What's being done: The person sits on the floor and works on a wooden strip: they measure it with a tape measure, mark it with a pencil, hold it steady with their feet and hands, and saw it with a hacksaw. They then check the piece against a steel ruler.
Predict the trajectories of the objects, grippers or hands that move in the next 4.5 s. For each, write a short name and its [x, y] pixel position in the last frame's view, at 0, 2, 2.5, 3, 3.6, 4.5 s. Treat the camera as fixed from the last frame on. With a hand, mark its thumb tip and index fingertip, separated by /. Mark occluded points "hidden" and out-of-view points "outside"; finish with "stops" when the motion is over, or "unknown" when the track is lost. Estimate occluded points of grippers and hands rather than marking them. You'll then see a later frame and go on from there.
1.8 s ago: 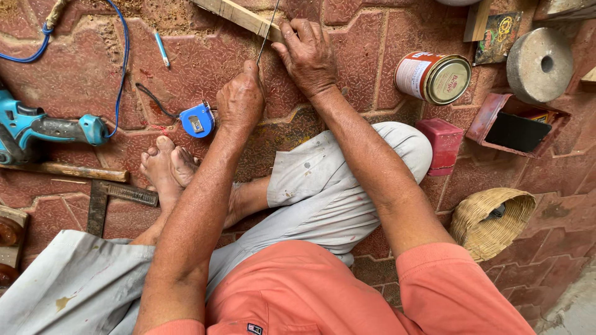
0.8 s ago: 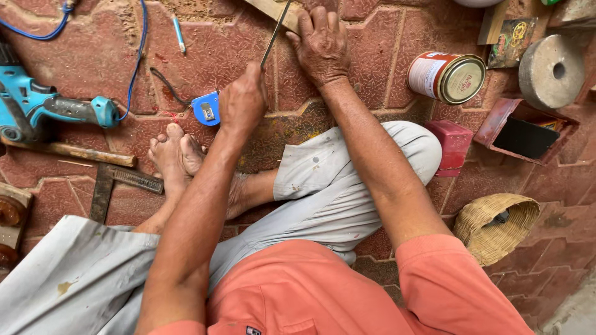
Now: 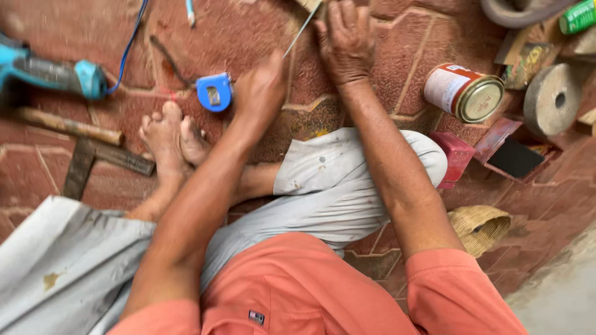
wooden strip: [309, 5] hidden hidden hidden [318, 9] [326, 75]
blue hacksaw blade: [303, 28] [295, 32] [280, 50] [276, 51] [211, 4] [232, 3]
left hand: [282, 62]/[280, 62] [284, 56]/[282, 47] [270, 72]/[267, 70] [252, 95]/[250, 94] [224, 78]/[221, 72] [241, 42]/[245, 24]
right hand: [316, 21]/outside [314, 23]/[326, 28] [307, 26]/[322, 17] unknown

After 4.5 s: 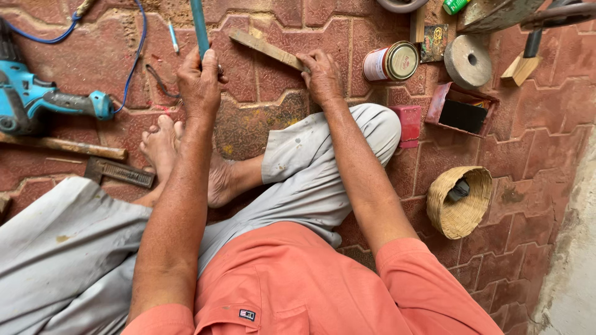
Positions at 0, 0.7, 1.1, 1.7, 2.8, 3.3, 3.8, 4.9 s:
wooden strip: [273, 52] [275, 83] [275, 83] [275, 83] hidden hidden [265, 53] [263, 52]
blue hacksaw blade: [199, 24] [169, 79] [166, 122] [209, 113] [225, 73] [253, 56] [256, 58] [258, 57]
left hand: [210, 50]/[212, 40] [180, 71]/[191, 86] [146, 81]/[163, 98] [195, 74]/[207, 87] [229, 79]/[237, 79] [246, 83]/[244, 84] [253, 71]/[250, 69] [254, 73]/[249, 74]
right hand: [301, 73]/[297, 51] [244, 163]/[263, 147] [235, 176]/[262, 158] [285, 156]/[306, 138] [287, 93]/[299, 80] unknown

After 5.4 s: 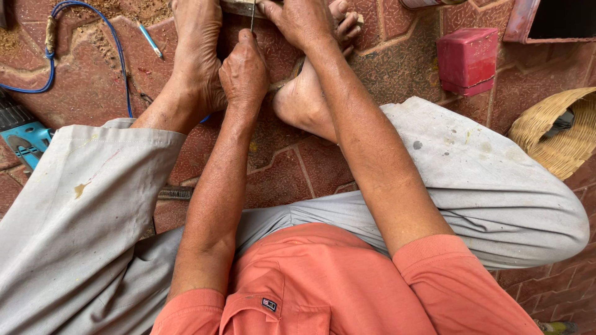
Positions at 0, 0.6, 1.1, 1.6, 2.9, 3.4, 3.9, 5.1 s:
wooden strip: [259, 8] [259, 10] [262, 5] [280, 5] [268, 8] [263, 10] stops
blue hacksaw blade: [253, 15] [253, 16] [263, 2] outside [252, 17] [247, 45] [247, 48] [251, 31]
left hand: [252, 41]/[248, 44] [254, 42]/[249, 44] [253, 41]/[254, 44] [264, 46]/[263, 44] [251, 52]/[247, 53] [245, 95]/[244, 97] [247, 102]/[242, 105] [248, 71]/[245, 66]
right hand: [259, 0]/[278, 1] outside/[278, 3] [268, 3]/outside [280, 5]/outside [254, 4]/outside unknown

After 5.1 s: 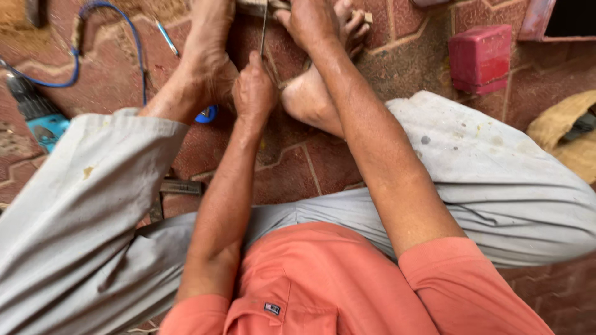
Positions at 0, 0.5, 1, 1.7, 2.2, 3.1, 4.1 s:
blue hacksaw blade: [264, 27] [267, 7] [263, 40] [266, 11] [265, 14] [258, 34] [264, 24]
left hand: [260, 66]/[257, 61] [265, 41]/[260, 41] [260, 82]/[256, 77] [264, 44]/[261, 44] [258, 62]/[256, 59] [252, 98]/[246, 101] [257, 73]/[256, 72]

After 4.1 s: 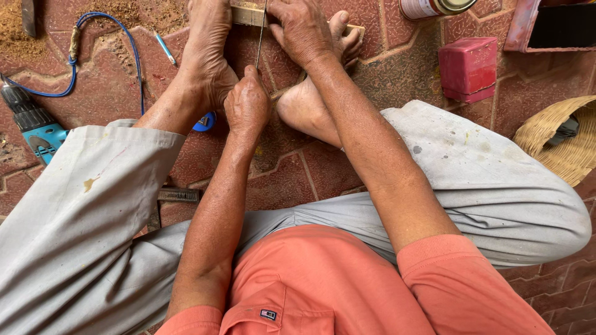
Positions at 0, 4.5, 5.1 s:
left hand: [254, 82]/[252, 81] [263, 115]/[260, 108] [252, 78]/[249, 77]
right hand: [272, 26]/[269, 9] [275, 25]/[281, 12] [276, 27]/[283, 15]

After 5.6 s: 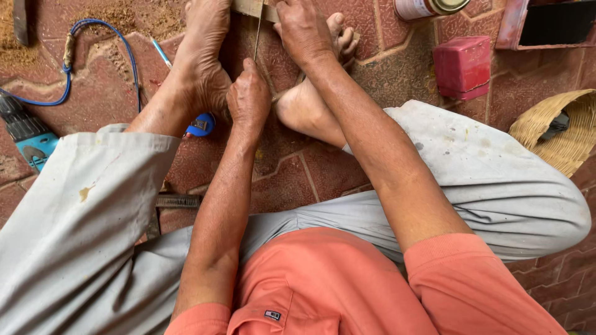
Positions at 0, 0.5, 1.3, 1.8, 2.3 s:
blue hacksaw blade: [258, 30] [264, 21] [261, 16] [260, 26] [239, 114]
left hand: [253, 69]/[251, 67] [262, 43]/[261, 40] [259, 41]/[254, 48] [257, 49]/[253, 47] [238, 168]/[233, 169]

